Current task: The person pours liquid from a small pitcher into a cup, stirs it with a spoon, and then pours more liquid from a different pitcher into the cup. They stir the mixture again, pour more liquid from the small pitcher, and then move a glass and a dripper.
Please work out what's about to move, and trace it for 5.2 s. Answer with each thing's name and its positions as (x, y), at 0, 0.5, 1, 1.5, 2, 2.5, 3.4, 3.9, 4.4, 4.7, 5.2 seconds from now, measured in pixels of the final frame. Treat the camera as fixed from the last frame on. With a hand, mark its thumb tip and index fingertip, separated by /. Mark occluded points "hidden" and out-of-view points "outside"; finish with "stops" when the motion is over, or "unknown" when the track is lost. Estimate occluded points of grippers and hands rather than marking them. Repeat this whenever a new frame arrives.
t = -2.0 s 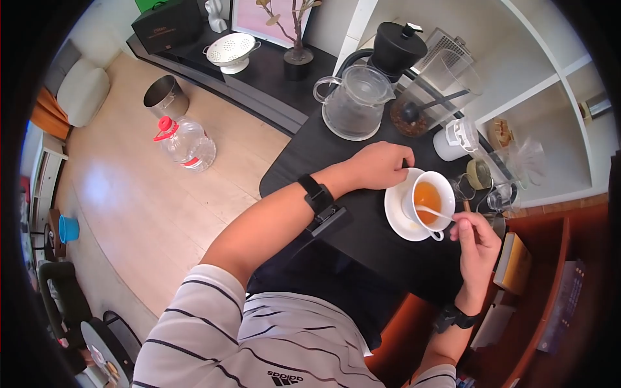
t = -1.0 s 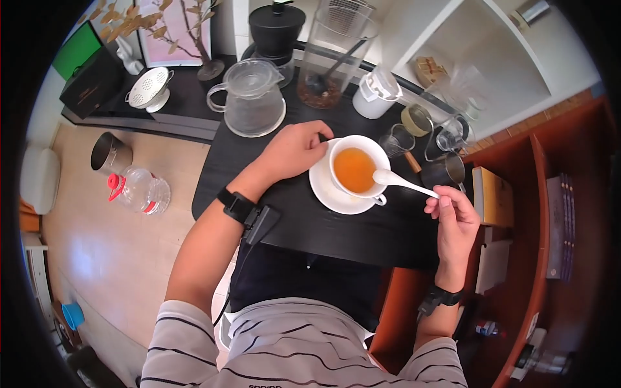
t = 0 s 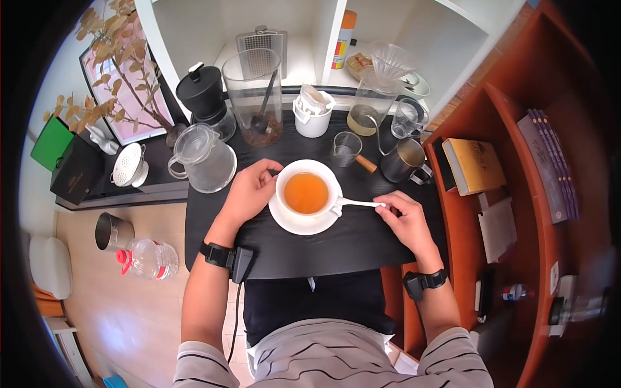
white teacup: (308, 191) (308, 191) (308, 191) (308, 191) (308, 191) (308, 191) (308, 191) (306, 190) (306, 190) (303, 190) (352, 182)
steel gooseneck pitcher: (404, 161) (404, 161) (404, 161) (404, 162) (400, 165) (390, 180) (386, 184) stops
right hand: (378, 208)/(377, 200) (377, 211)/(378, 201) (402, 197)/(410, 195) (424, 172)/(429, 168) (418, 177)/(414, 176) (414, 188)/(407, 190) (433, 190)/(433, 192) (339, 209)/(341, 204) (333, 210)/(327, 216) (332, 210)/(325, 220) (393, 201)/(384, 212)

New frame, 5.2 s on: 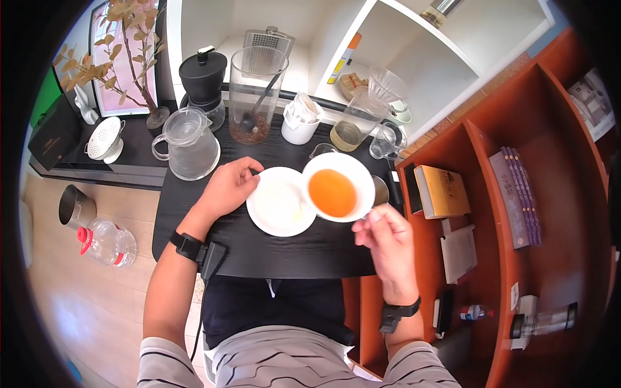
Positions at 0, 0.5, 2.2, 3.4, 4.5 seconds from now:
white teacup: (338, 189) (418, 182) (407, 180) (401, 177) (287, 184)
right hand: (372, 212)/(362, 221) (442, 199)/(433, 208) (429, 193)/(426, 204) (413, 201)/(418, 201) (318, 197)/(308, 210)

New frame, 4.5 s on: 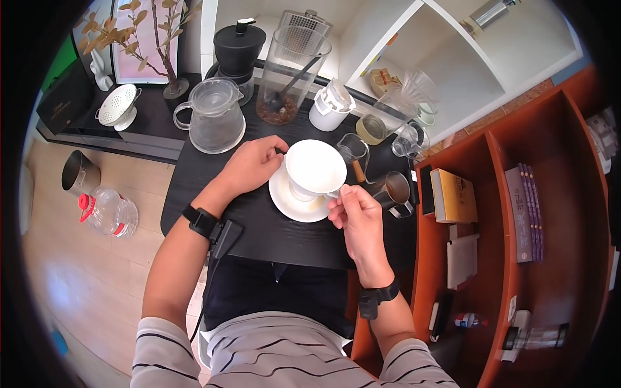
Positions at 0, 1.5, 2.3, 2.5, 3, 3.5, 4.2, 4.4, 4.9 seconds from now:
right hand: (345, 186)/(333, 198) (350, 202)/(347, 203) (404, 208)/(407, 212) (404, 210)/(409, 215) (408, 210)/(412, 216) (409, 208)/(409, 216) stops

